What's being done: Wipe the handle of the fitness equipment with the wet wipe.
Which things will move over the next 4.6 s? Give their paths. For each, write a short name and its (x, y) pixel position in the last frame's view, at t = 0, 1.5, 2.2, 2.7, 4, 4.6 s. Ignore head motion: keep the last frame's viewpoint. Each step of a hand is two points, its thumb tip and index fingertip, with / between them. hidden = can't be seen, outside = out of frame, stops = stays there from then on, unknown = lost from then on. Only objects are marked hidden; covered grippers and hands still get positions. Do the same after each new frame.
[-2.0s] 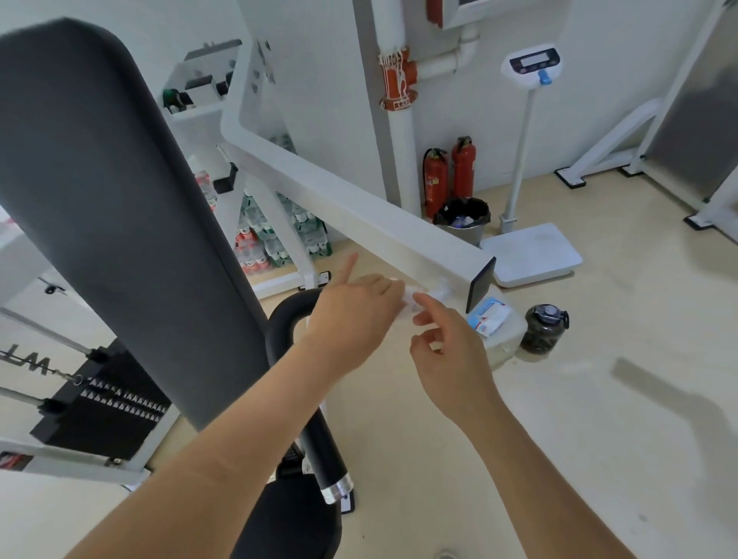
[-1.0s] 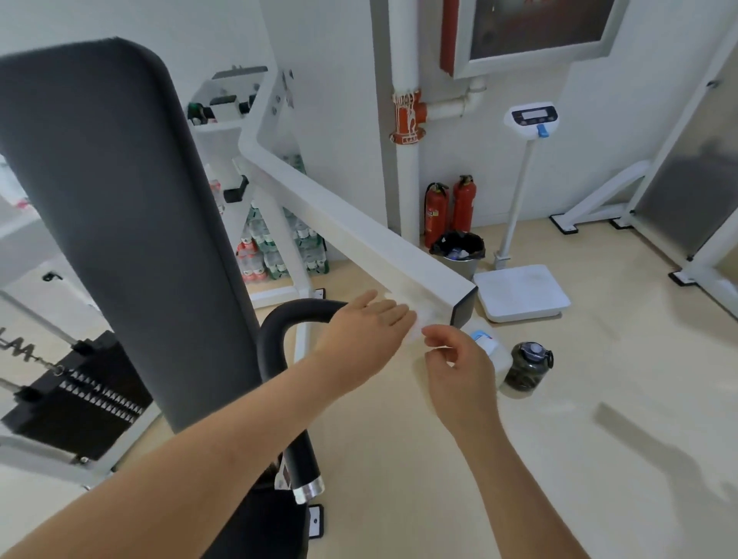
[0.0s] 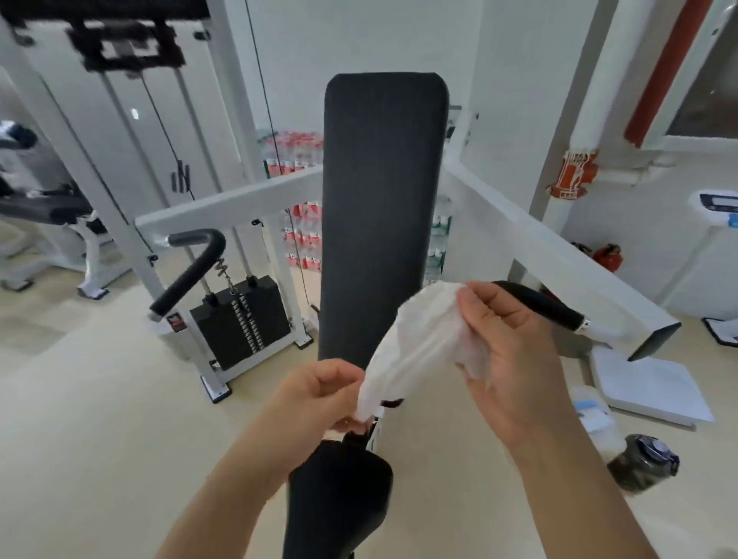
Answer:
white wet wipe: (421, 340) (111, 292) (135, 299) (154, 298) (155, 298) (159, 289)
left hand: (371, 389)/(384, 396) (93, 305)/(106, 302) (127, 309)/(122, 300) (152, 300)/(151, 296) (156, 298)/(153, 293) (150, 290)/(154, 288)
right hand: (466, 293)/(448, 293) (119, 293)/(125, 287) (146, 301)/(140, 293) (152, 291)/(157, 297) (150, 295)/(158, 305) (160, 288)/(166, 294)

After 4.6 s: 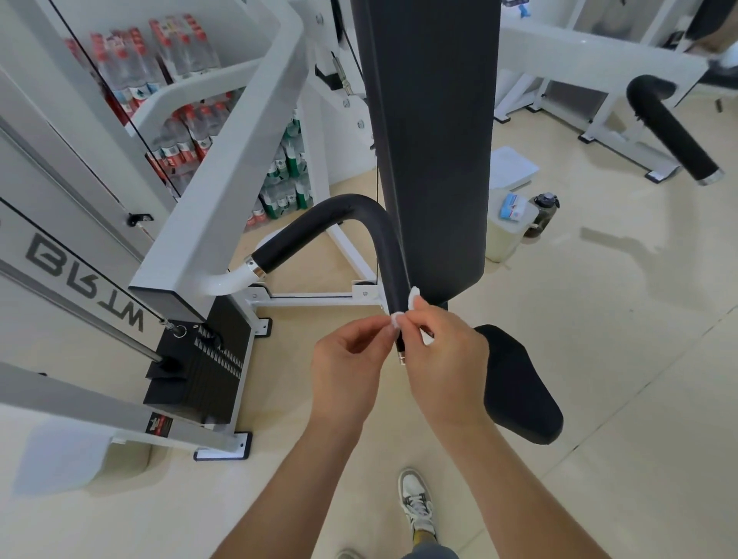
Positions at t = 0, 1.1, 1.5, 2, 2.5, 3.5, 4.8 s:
white wet wipe: (405, 315) (411, 313) (401, 283) (405, 265) (396, 266) (375, 262) (335, 209)
left hand: (395, 327)/(400, 319) (398, 308)/(402, 304) (391, 314)/(378, 272) (418, 320)/(396, 269) (418, 319)/(393, 268) (414, 309)/(389, 266) (396, 261)/(384, 238)
right hand: (406, 312)/(408, 315) (415, 314)/(413, 313) (393, 278)/(397, 273) (405, 265)/(405, 250) (395, 260)/(392, 257) (376, 255)/(371, 258) (335, 204)/(327, 207)

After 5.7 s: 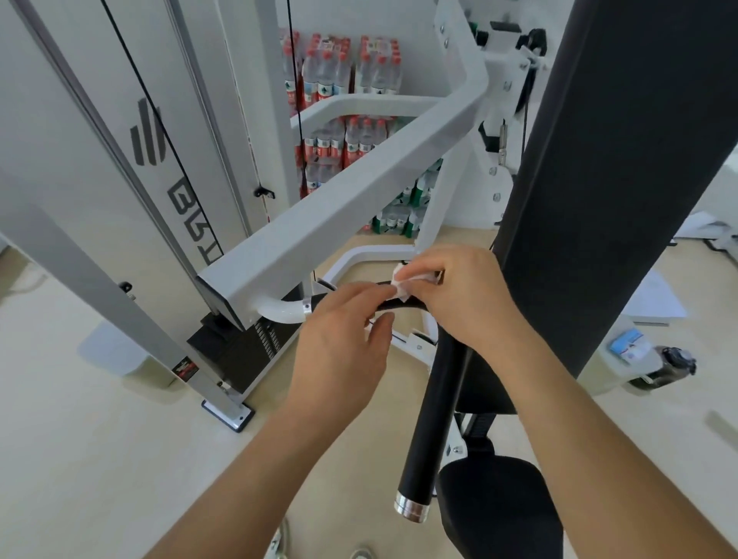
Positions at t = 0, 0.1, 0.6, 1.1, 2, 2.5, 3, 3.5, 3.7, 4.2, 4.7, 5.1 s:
white wet wipe: (405, 281) (409, 276) (435, 280) (413, 285) (417, 295) (419, 301) (382, 295) (366, 283) (358, 277) (339, 290) (384, 282) (315, 287)
left hand: (384, 310)/(402, 284) (385, 288)/(408, 265) (432, 262)/(437, 265) (413, 304)/(413, 300) (423, 322)/(431, 296) (420, 295)/(409, 282) (398, 303)/(391, 288) (360, 315)/(369, 303) (367, 263)/(366, 244) (334, 282)/(344, 280) (268, 285)/(297, 284) (284, 297)/(315, 273)
right hand: (403, 279)/(392, 274) (396, 280)/(380, 275) (463, 301)/(450, 284) (466, 301)/(451, 289) (449, 318)/(445, 302) (450, 322)/(450, 293) (436, 317)/(433, 291) (412, 317)/(404, 292) (369, 294)/(373, 253) (344, 285)/(347, 294) (380, 297)/(380, 281) (338, 292)/(332, 287)

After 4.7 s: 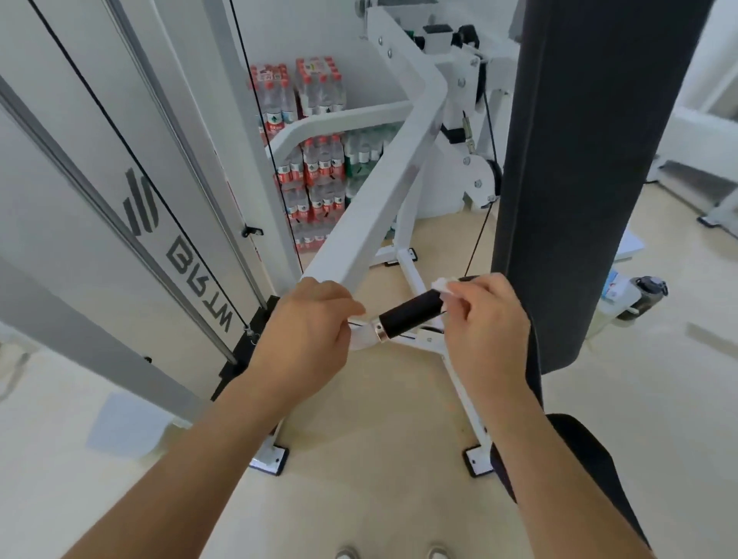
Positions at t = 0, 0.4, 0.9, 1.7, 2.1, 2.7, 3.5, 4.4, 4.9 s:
white wet wipe: (443, 286) (382, 307) (401, 341) (394, 349) (390, 354) (402, 325) (521, 313) (575, 474) outside
left hand: (338, 318)/(363, 309) (361, 324)/(379, 295) (407, 323)/(389, 329) (376, 357)/(389, 305) (378, 339)/(391, 337) (398, 328)/(402, 324) (498, 302)/(488, 323) (568, 460)/(565, 475) outside
right hand: (443, 299)/(440, 286) (404, 306)/(394, 303) (430, 347)/(400, 328) (528, 369)/(512, 355) (404, 375)/(394, 368) (404, 331)/(414, 321) (569, 383)/(573, 349) (567, 457)/(562, 450) outside

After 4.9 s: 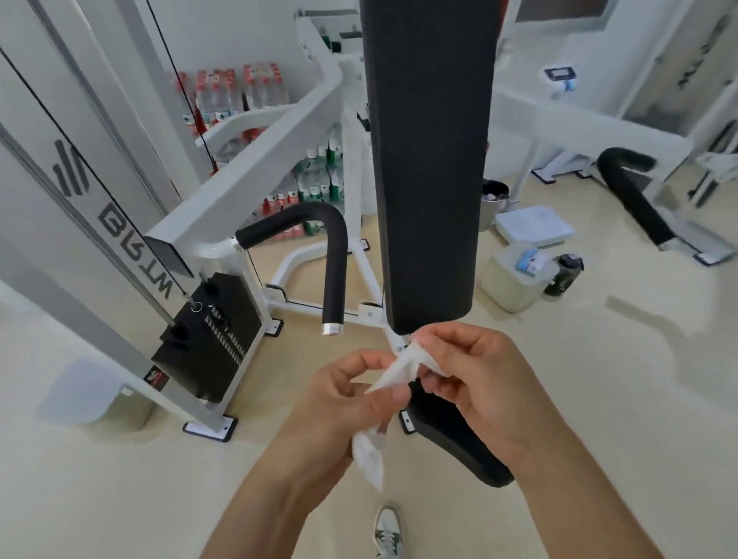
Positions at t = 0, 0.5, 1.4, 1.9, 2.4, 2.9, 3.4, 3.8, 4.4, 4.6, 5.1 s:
white wet wipe: (387, 398) outside outside outside outside outside outside outside outside outside outside
left hand: (419, 402)/(410, 378) outside outside outside outside outside outside outside outside outside outside
right hand: (418, 339)/(404, 342) outside outside outside outside outside outside outside outside outside outside

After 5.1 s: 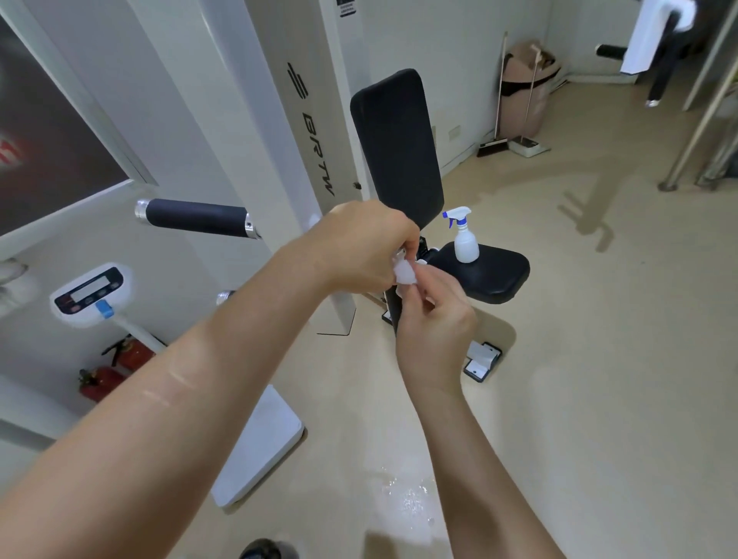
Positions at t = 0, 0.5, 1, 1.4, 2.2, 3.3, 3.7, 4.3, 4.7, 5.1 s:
white wet wipe: (405, 272) (411, 306) (408, 293) (396, 302) (397, 302) (407, 312) (397, 314) (406, 333) (402, 345) (408, 343)
left hand: (406, 262)/(413, 258) (388, 289)/(383, 289) (397, 276)/(396, 259) (393, 327)/(401, 313) (407, 301)/(386, 282) (414, 306)/(401, 309) (407, 330)/(392, 293) (403, 327)/(407, 330) (404, 340)/(411, 341) (409, 337)/(392, 319)
right hand: (414, 280)/(407, 272) (414, 306)/(411, 294) (401, 294)/(405, 293) (397, 298)/(396, 312) (415, 284)/(410, 273) (409, 314)/(406, 284) (406, 316)/(397, 291) (406, 330)/(405, 298) (403, 338)/(401, 302) (420, 328)/(410, 313)

